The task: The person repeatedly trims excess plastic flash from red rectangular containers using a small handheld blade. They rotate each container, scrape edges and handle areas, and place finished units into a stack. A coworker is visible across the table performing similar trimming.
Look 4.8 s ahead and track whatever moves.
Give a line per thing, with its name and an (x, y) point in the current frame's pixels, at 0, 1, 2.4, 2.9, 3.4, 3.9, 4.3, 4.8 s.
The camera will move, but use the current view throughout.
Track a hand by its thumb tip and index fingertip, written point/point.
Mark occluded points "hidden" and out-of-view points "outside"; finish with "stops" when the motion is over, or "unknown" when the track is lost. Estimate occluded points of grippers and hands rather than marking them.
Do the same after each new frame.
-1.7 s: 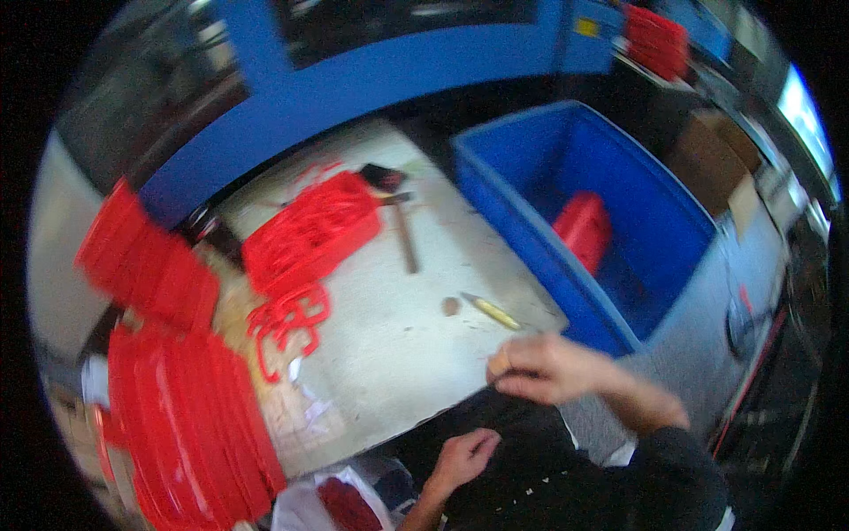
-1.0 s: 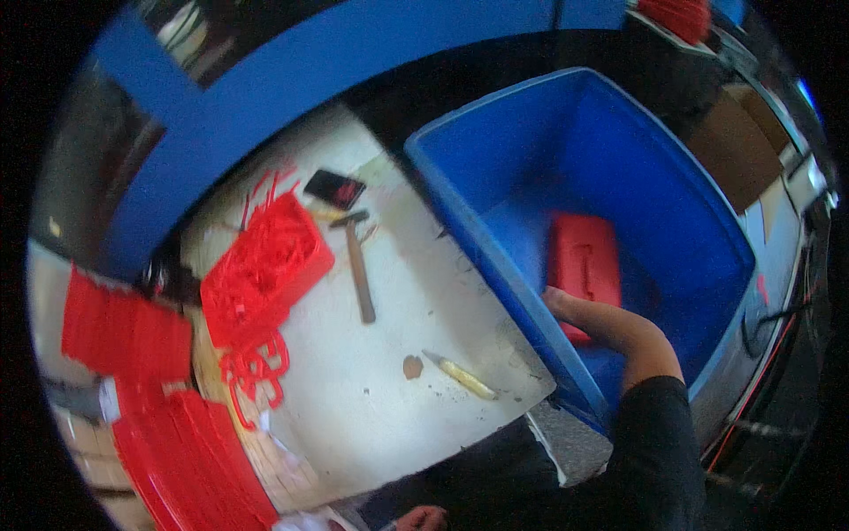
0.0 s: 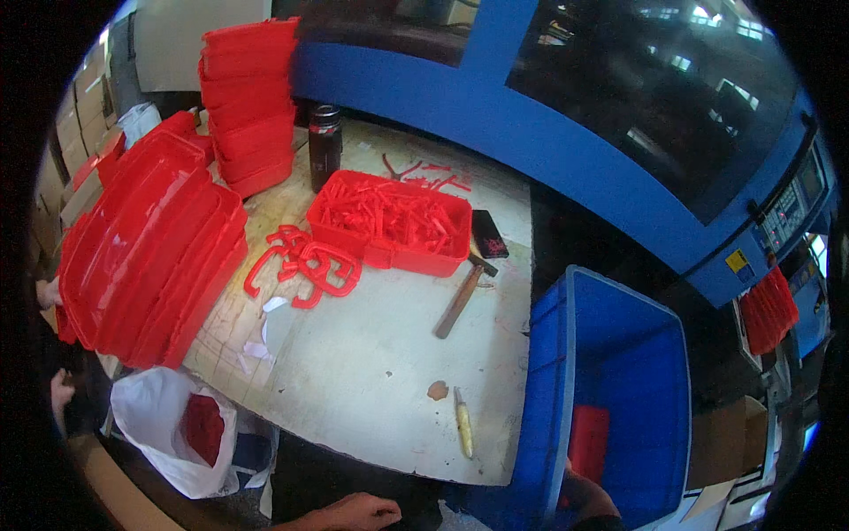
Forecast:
red plastic toolbox lid: (586, 449) (671, 362) (352, 407) (348, 407) (356, 405) (360, 406) (352, 396) (352, 396)
small red plastic strip: hidden hidden hidden hidden hidden hidden (388, 324) (377, 419)
left hand: (396, 518)/(401, 516) (395, 432)/(399, 401) (308, 463)/(307, 448) (288, 373)/(293, 358) (256, 411)/(262, 403) (249, 434)/(254, 426) (289, 363)/(318, 343) (311, 417)/(322, 392)
right hand: (554, 474)/(553, 464) (672, 405)/(677, 399) (476, 424)/(478, 418) (418, 251)/(425, 246) (429, 204)/(434, 204) (417, 226)/(415, 219) (400, 314)/(367, 322) (354, 427)/(350, 422)

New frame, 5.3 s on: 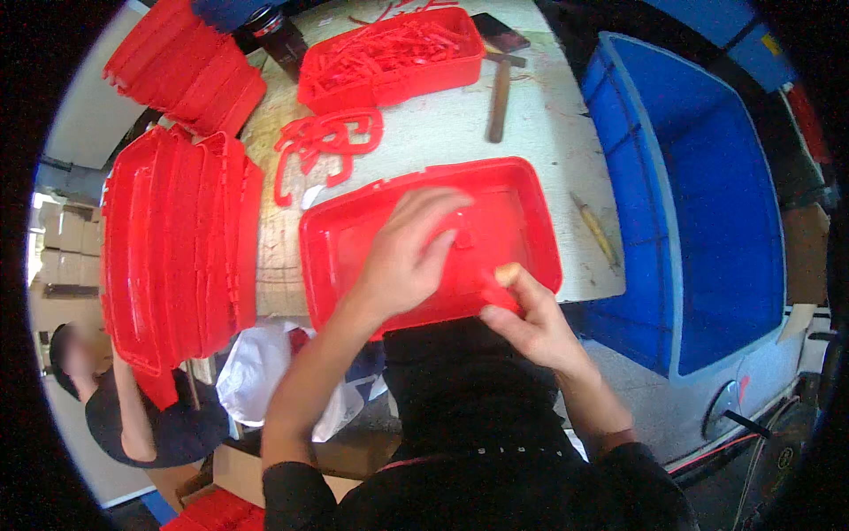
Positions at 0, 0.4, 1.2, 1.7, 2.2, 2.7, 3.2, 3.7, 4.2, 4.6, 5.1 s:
red plastic toolbox lid: (431, 246) (437, 266) (441, 305) (443, 308) (445, 307) (449, 303) (451, 303) (452, 302) (451, 270) (464, 261) (452, 272)
small red plastic strip: (496, 292) (619, 266) (419, 201) (418, 203) (412, 197) (415, 191) (422, 193) (426, 190) hidden hidden hidden
small red plastic strip: hidden hidden hidden hidden hidden hidden hidden hidden hidden outside (451, 184)
left hand: (453, 238)/(476, 200) (488, 179)/(483, 162) (410, 218)/(407, 196) (410, 217)/(400, 206) (401, 207)/(395, 202) (403, 198)/(399, 190) (401, 198)/(402, 192) (423, 205)/(425, 187) (421, 181)/(414, 181) (407, 167)/(406, 167) (453, 183)/(467, 150)
right hand: (491, 307)/(485, 285) (613, 277)/(604, 280) (429, 208)/(445, 207) (420, 211)/(438, 212) (427, 205)/(436, 203) (421, 197)/(429, 198) (428, 200)/(438, 203) (434, 179)/(448, 176) (433, 66)/(441, 62) outside (496, 170)/(492, 174)

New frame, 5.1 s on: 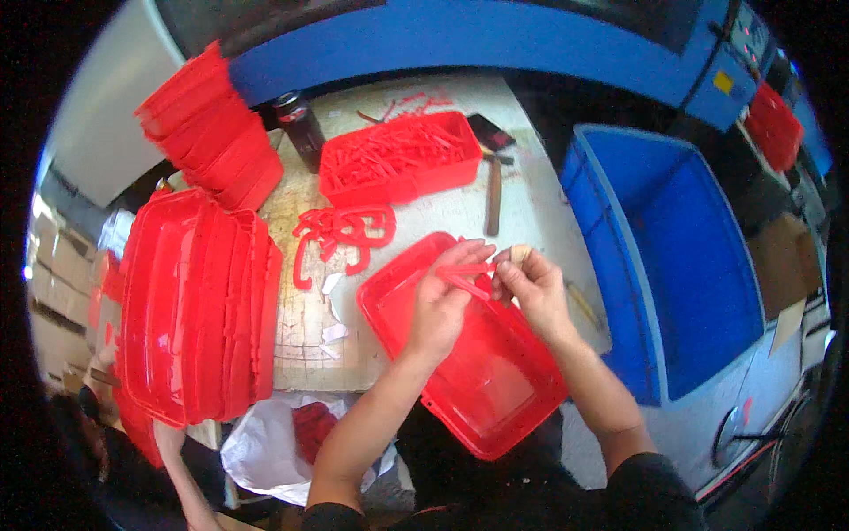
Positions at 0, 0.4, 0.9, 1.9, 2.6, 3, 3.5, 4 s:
red plastic toolbox lid: (464, 348) (464, 348) (471, 352) (412, 363) (435, 367) (436, 367) (438, 364) (443, 372)
small red plastic strip: (467, 273) (524, 288) (623, 309) (461, 266) (426, 279) (427, 280) (427, 279) hidden
left hand: (470, 273)/(479, 245) (524, 297)/(535, 274) (528, 344)/(545, 323) (412, 268)/(410, 240) (424, 290)/(413, 279) (420, 292)/(409, 283) (417, 285)/(406, 280) (416, 281)/(409, 278)
right hand: (502, 260)/(498, 263) (548, 304)/(539, 275) (633, 307)/(605, 315) (461, 266)/(465, 265) (431, 277)/(446, 275) (433, 279)/(448, 280) stops

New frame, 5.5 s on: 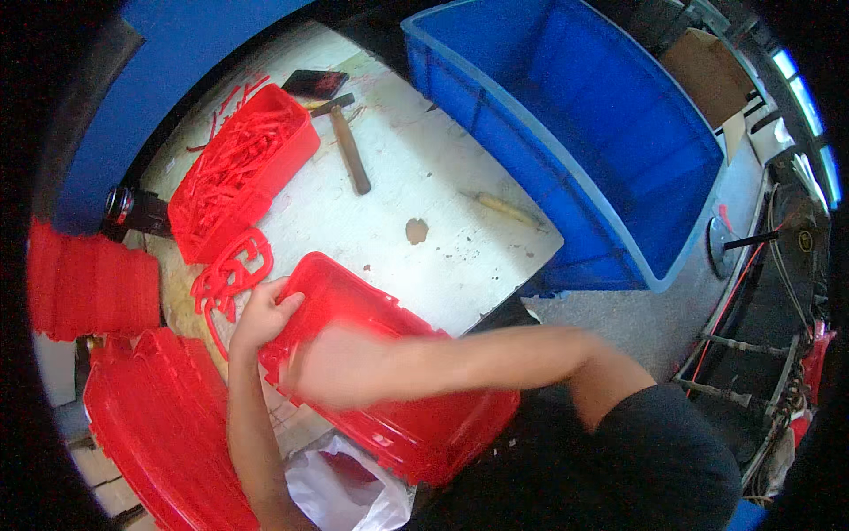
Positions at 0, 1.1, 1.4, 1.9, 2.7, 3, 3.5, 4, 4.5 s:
red plastic toolbox lid: (387, 372) (368, 314) (368, 314) (368, 312) (368, 320) stops
yellow-handled trimming knife: (503, 207) (457, 253) (467, 268) (493, 306) (467, 228) (489, 254) (533, 298) (460, 231) (484, 254)
left hand: (294, 298)/(295, 284) (367, 243)/(344, 241) (366, 239)/(341, 244) (365, 236)/(338, 240) (374, 232)/(350, 238) stops
right hand: (328, 363)/(314, 353) (451, 244)/(450, 271) (459, 260)/(463, 287) (491, 307)/(501, 323) (476, 225)/(486, 227) (500, 253)/(507, 254) (538, 301)/(547, 304) (468, 229)/(485, 230) (497, 254)/(514, 256)

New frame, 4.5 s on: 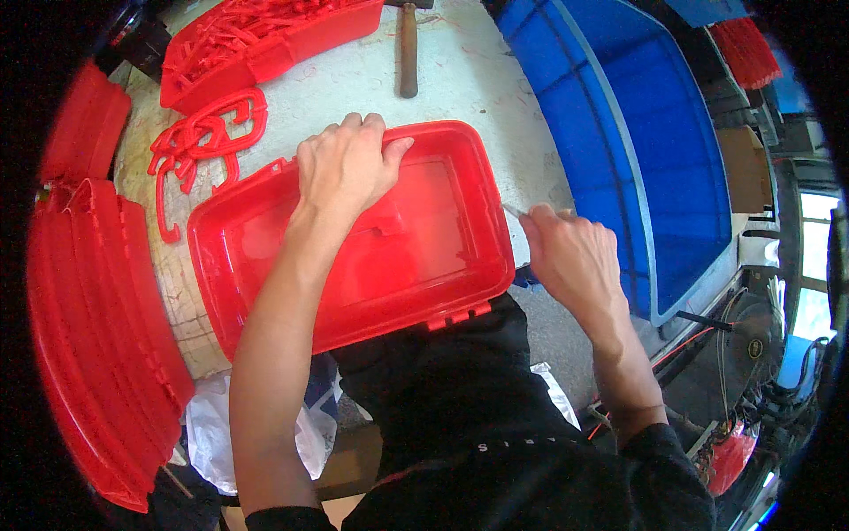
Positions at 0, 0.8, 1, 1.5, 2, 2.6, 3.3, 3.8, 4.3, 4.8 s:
red plastic toolbox lid: (354, 242) (358, 232) (365, 229) (377, 227) (375, 232) (371, 232) (342, 242) (169, 237) (350, 263) (346, 261)
yellow-handled trimming knife: (521, 216) (506, 219) (520, 297) (506, 229) (514, 252) (518, 260) (528, 284) (527, 261) (502, 224) (463, 183)
left hand: (400, 140)/(367, 137) (387, 149)/(354, 143) (386, 150)/(351, 144) (380, 151)/(348, 144) (386, 151)/(350, 145) (386, 155)/(351, 142) (338, 171)/(333, 145) (152, 305)/(107, 290) (366, 391)/(385, 370) (376, 150)/(337, 153)
right hand: (531, 223)/(544, 232) (486, 226)/(502, 211) (504, 307)/(516, 283) (517, 243)/(516, 234) (527, 258)/(533, 261) (529, 273)/(538, 275) (511, 298)/(518, 278) (510, 277)/(508, 261) (502, 238)/(491, 236) (465, 175)/(457, 201)

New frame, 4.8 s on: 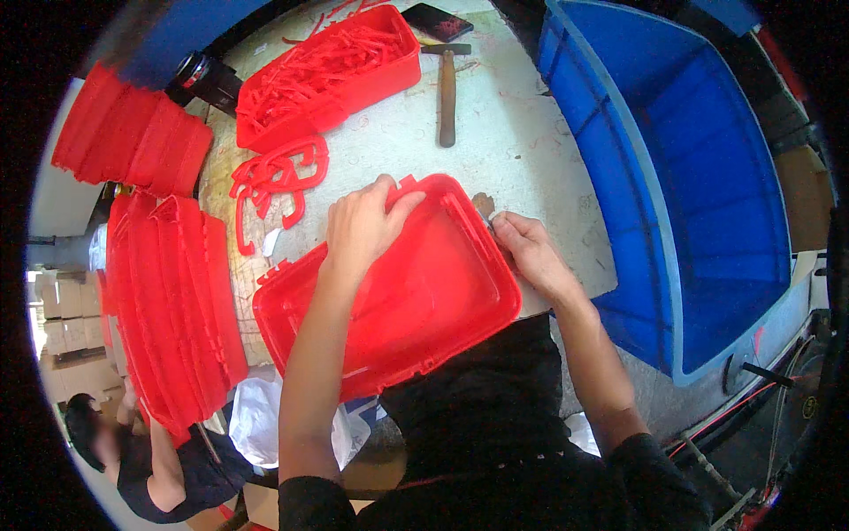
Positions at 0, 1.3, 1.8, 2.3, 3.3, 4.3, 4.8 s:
red plastic toolbox lid: (391, 289) (394, 298) (396, 302) (397, 297) (396, 301) (401, 304) (366, 293)
yellow-handled trimming knife: (495, 228) (507, 234) (532, 260) (551, 257) (514, 228) (548, 317) (574, 232)
left hand: (416, 197)/(386, 197) (427, 200)/(396, 204) (429, 194)/(404, 192) (427, 197)/(401, 193) (426, 204)/(404, 198) (435, 211)/(412, 206) (342, 233)/(336, 208)
right hand: (496, 221)/(489, 244) (521, 234)/(522, 234) (539, 259)/(545, 263) (533, 261)/(546, 252) (525, 230)/(530, 233) (558, 317)/(564, 318) (564, 244)/(573, 223)

